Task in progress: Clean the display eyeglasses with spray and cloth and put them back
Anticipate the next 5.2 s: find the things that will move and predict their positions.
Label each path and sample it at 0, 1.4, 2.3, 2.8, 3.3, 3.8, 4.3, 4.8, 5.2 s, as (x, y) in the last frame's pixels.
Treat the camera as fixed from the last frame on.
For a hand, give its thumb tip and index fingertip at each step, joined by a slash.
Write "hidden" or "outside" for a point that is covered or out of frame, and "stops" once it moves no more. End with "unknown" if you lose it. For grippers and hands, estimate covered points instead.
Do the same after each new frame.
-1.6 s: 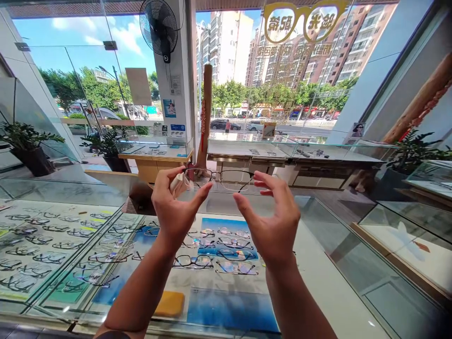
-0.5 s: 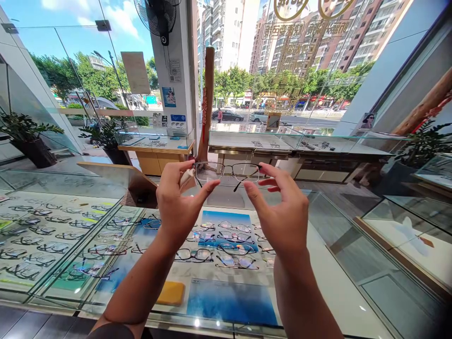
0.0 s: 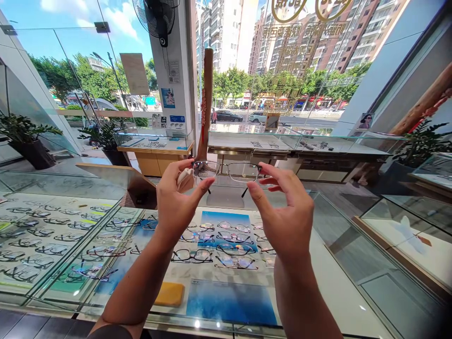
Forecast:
beige cleaning cloth: (184, 179) (183, 179) (182, 183) (184, 182) (186, 183) (187, 189) (186, 191) (184, 192) (188, 194)
left hand: (213, 178)/(195, 163) (214, 179)/(193, 161) (211, 178)/(182, 158) (214, 178)/(187, 157) (215, 179)/(190, 161) (217, 188)/(185, 165) (219, 188)/(188, 163) (220, 186)/(188, 162) (213, 183)/(188, 164)
right hand: (250, 182)/(257, 166) (247, 182)/(257, 166) (247, 180)/(251, 159) (258, 179)/(258, 163) (259, 177)/(258, 164) (267, 175)/(260, 169) (269, 176)/(262, 172) (267, 174)/(259, 173) (264, 175)/(256, 177)

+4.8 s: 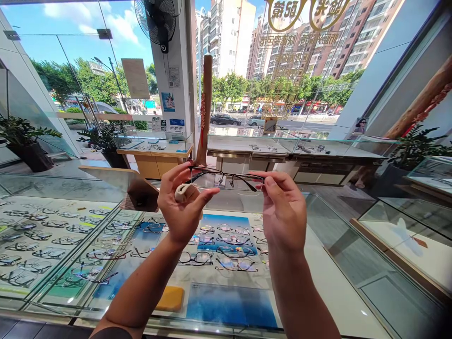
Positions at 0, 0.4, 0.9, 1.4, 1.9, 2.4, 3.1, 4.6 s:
dark half-rim eyeglasses: (226, 178) (225, 180) (227, 193) (224, 197) (206, 218) (184, 248) (146, 241) hidden
beige cleaning cloth: (186, 194) (190, 196) (194, 196) (189, 202) (141, 262) (162, 292) (116, 271) (147, 224)
left hand: (221, 188)/(190, 165) (214, 185)/(190, 167) (219, 194)/(212, 162) (218, 198)/(210, 165) (167, 250)/(162, 255) (175, 278)/(171, 275) (145, 238)/(146, 238) (155, 223)/(154, 218)
right hand: (266, 177)/(259, 176) (263, 178)/(256, 180) (233, 193)/(230, 196) (228, 199)/(227, 202) (207, 217)/(208, 214) (187, 240)/(192, 240) (184, 283)/(190, 275) (252, 286)/(259, 281)

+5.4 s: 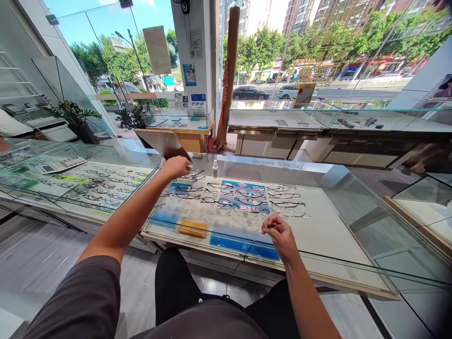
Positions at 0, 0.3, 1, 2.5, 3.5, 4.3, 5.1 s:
round thin-rimmed eyeglasses: (196, 175) (208, 165) (235, 173) (236, 174) (241, 171) (240, 173) (252, 173)
beige cleaning cloth: (181, 175) (188, 176) (229, 166) (228, 169) (225, 169) (227, 172) (222, 187)
left hand: (189, 173)/(189, 172) (209, 163)/(205, 165) (236, 171)/(233, 175) (238, 174)/(234, 177) (233, 170)/(230, 173) (238, 176)/(238, 179) (225, 177)/(229, 175)
right hand: (265, 229)/(270, 226) (261, 214)/(267, 210) (243, 181)/(247, 177) (255, 171)/(259, 170) (250, 180)/(253, 165) (233, 184)/(232, 178) (247, 174)/(245, 170)

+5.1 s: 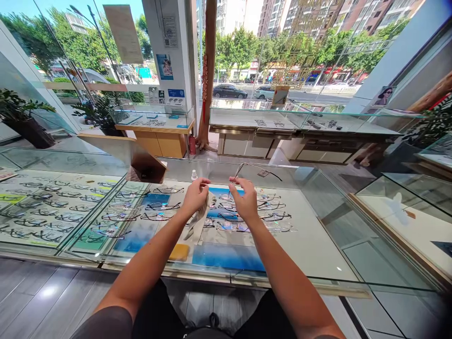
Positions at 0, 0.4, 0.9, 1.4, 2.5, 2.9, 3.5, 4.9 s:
small white spray bottle: (194, 176) (194, 176) (191, 175) (201, 174) (207, 188) (207, 186) (193, 176) (195, 178)
left hand: (206, 187)/(210, 184) (204, 185)/(203, 177) (199, 177)/(199, 168) (208, 179)/(207, 169) (214, 185)/(211, 193) (211, 182)/(211, 189) (194, 181)/(194, 175) (199, 185)/(199, 190)
right hand: (230, 184)/(228, 180) (230, 184)/(226, 183) (229, 184)/(225, 183) (228, 186)/(222, 187) (226, 187)/(219, 190) (227, 185)/(221, 187) (228, 183)/(222, 185) (230, 182)/(224, 184)

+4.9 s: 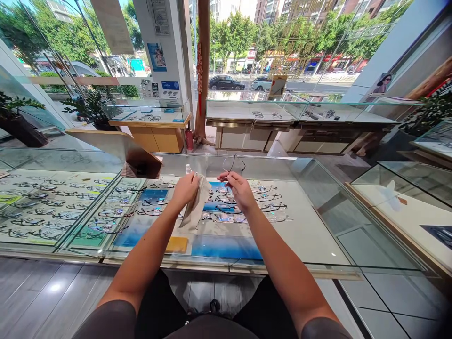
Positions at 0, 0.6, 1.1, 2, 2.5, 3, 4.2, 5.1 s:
round thin-rimmed eyeglasses: (229, 175) (227, 176) (227, 177) (226, 177) (215, 171) (217, 173) (219, 175) (222, 180)
beige cleaning cloth: (196, 202) (210, 201) (214, 200) (215, 203) (210, 188) (208, 191) (206, 192) (210, 195)
left hand: (196, 179)/(196, 184) (211, 184)/(213, 185) (219, 180)/(217, 186) (224, 189)/(221, 200) (216, 181)/(216, 185) (218, 181)/(215, 187) (218, 182)/(215, 185) (224, 187)/(223, 190)
right hand: (226, 175)/(220, 177) (224, 177)/(219, 180) (225, 177)/(218, 179) (226, 181)/(223, 185) (228, 181)/(230, 178) (225, 185)/(230, 180) (223, 183)/(227, 182) (222, 181)/(220, 186)

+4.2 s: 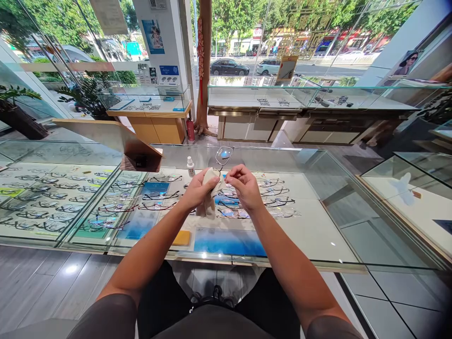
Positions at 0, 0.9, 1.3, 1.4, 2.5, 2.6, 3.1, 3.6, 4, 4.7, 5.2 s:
round thin-rimmed eyeglasses: (222, 169) (226, 174) (225, 174) (223, 171) (227, 175) (231, 175) (222, 184) (222, 186) (225, 175) (228, 144) (227, 146)
beige cleaning cloth: (209, 193) (213, 195) (211, 200) (211, 200) (212, 198) (213, 196) (207, 192) (207, 191) (215, 181) (218, 154) (213, 156)
left hand: (222, 176)/(217, 179) (227, 182)/(226, 184) (220, 174)/(221, 187) (220, 175)/(218, 186) (218, 172)/(218, 188) (215, 169)/(217, 185) (209, 163)/(218, 175) (218, 172)/(223, 173) (222, 166)/(222, 162) (231, 138)/(227, 138) (228, 137)/(223, 137)
right hand: (226, 177)/(231, 176) (225, 175)/(223, 180) (224, 177)/(223, 178) (225, 176)/(224, 175) (226, 176)/(226, 179) (230, 176)/(229, 178) (219, 188)/(224, 192) (219, 190)/(224, 194) (224, 175)/(224, 183) (227, 144)/(225, 155) (226, 145)/(226, 157)

